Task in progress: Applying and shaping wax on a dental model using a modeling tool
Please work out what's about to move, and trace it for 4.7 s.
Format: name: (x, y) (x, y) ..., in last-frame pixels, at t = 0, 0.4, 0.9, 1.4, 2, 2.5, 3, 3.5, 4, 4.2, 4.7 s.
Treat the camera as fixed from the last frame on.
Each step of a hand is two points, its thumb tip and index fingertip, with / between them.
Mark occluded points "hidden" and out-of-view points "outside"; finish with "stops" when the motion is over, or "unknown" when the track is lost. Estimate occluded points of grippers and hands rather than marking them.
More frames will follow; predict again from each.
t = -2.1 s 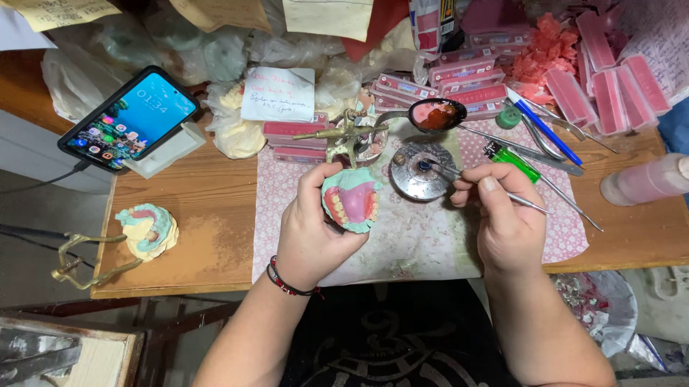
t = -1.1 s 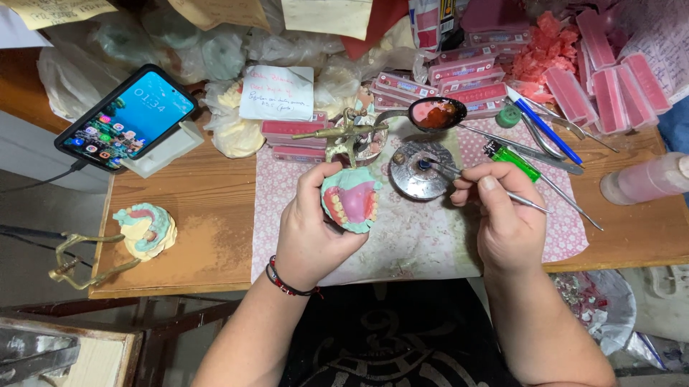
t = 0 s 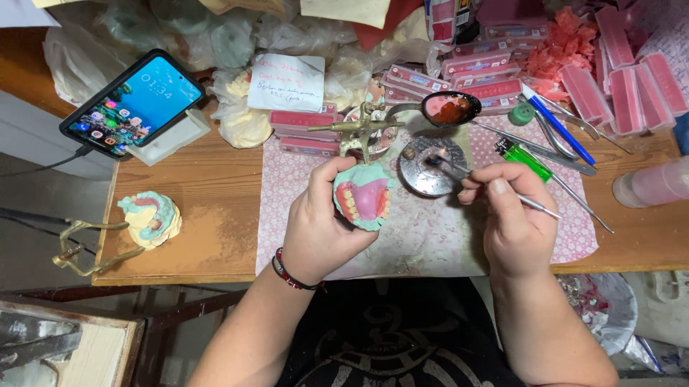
metal wax modeling tool: (498, 188) (457, 235) (449, 234) (451, 227) (454, 233) (450, 233) (474, 211) (496, 183) stops
left hand: (370, 220)/(349, 162) (375, 224)/(351, 161) (380, 227)/(354, 163) (382, 232)/(358, 167) (377, 225)/(360, 161) (377, 227)/(363, 164) (376, 228)/(363, 163) stops
right hand: (493, 184)/(477, 176) (455, 245)/(434, 229) (446, 243)/(426, 229) (451, 235)/(433, 224) (450, 240)/(428, 228) (449, 239)/(427, 231) (480, 220)/(453, 206) (497, 175)/(482, 171) (498, 176)/(483, 169) stops

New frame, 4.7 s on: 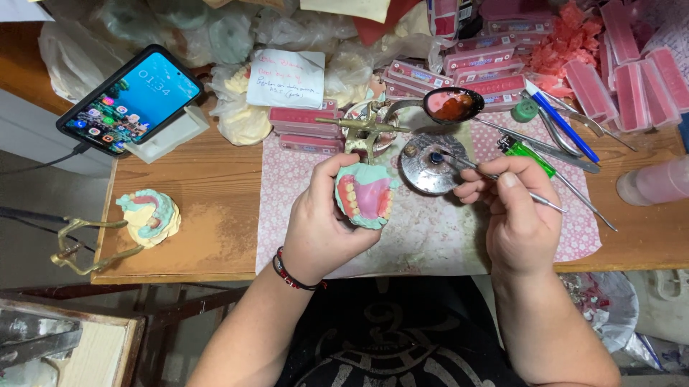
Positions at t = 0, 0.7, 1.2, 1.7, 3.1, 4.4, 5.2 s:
metal wax modeling tool: (501, 182) (501, 182) (501, 182) (501, 182) (501, 182) (451, 233) (448, 231)
right hand: (504, 176)/(487, 169) (505, 176)/(490, 171) (504, 176)/(489, 170) (503, 177)/(489, 170) (504, 176)/(491, 170) (458, 238)/(430, 231) (455, 236)/(430, 227)

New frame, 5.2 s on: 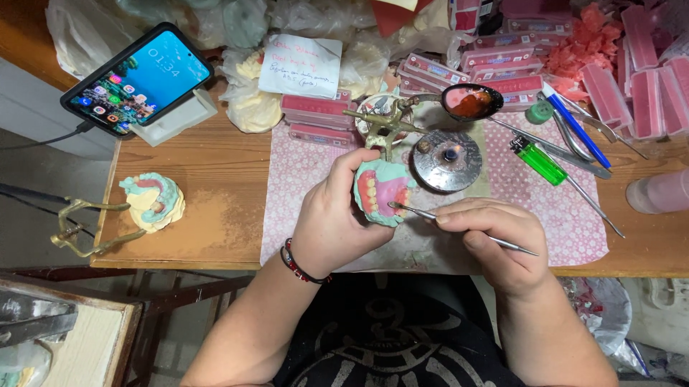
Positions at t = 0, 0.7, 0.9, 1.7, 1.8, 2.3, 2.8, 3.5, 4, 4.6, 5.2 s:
right hand: (471, 235)/(444, 225) (471, 230)/(447, 217) (472, 232)/(446, 219) (471, 239)/(443, 228) (471, 237)/(444, 226) (472, 224)/(449, 213) (473, 227)/(451, 214) (474, 242)/(447, 232) (463, 240)/(439, 229) (471, 241)/(444, 228) (458, 238)/(438, 220)

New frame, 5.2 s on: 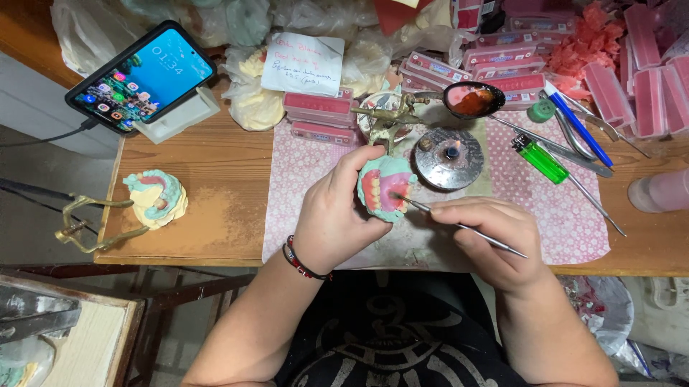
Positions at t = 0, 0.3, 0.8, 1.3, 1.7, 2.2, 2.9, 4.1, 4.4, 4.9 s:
metal wax modeling tool: (461, 225) (466, 235) (469, 230) (515, 175) (516, 178) stops
right hand: (458, 234)/(439, 217) (468, 240)/(441, 229) (469, 237)/(446, 224) (521, 170)/(503, 162) (522, 169)/(505, 165) (519, 174)/(505, 165) stops

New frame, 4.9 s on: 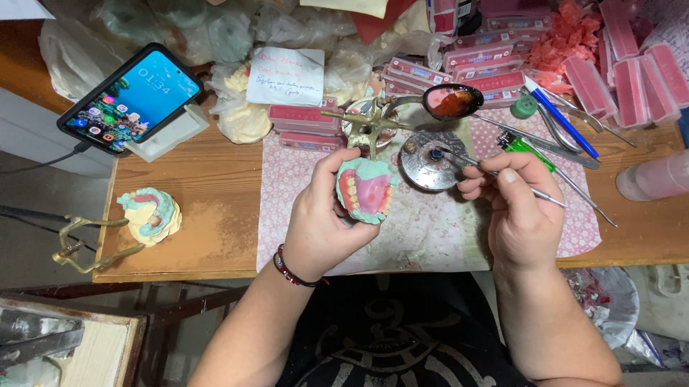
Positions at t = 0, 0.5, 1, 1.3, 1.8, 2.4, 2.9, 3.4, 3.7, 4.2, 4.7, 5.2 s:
metal wax modeling tool: (503, 177) (504, 176) (504, 177) (504, 177) (456, 224) (457, 225) (458, 228) (461, 226) (458, 234) stops
right hand: (502, 173)/(489, 165) (503, 173)/(492, 165) (504, 173)/(491, 165) (503, 174)/(490, 166) (462, 230)/(436, 220) (462, 230)/(435, 223) (462, 232)/(436, 227) (462, 233)/(439, 225) (459, 241)/(437, 230) stops

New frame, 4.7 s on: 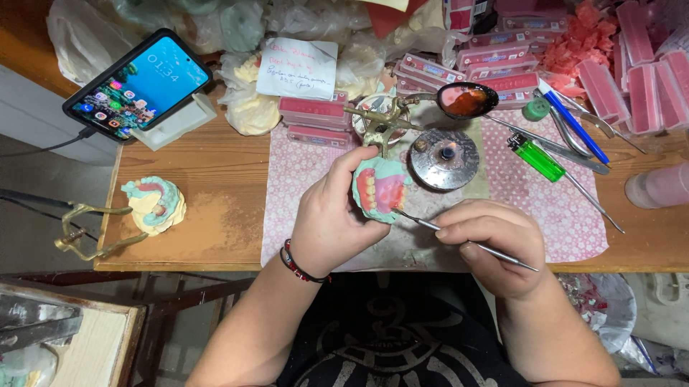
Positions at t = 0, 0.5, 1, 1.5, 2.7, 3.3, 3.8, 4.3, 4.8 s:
metal wax modeling tool: (467, 240) (467, 239) (467, 232) stops
right hand: (466, 247)/(443, 237) (468, 247)/(444, 235) (474, 239)/(446, 227) (476, 236)/(446, 228) (473, 234)/(444, 223) (477, 231)/(450, 222) (478, 235)/(451, 226) (475, 232)/(450, 223) (471, 238)/(448, 231)

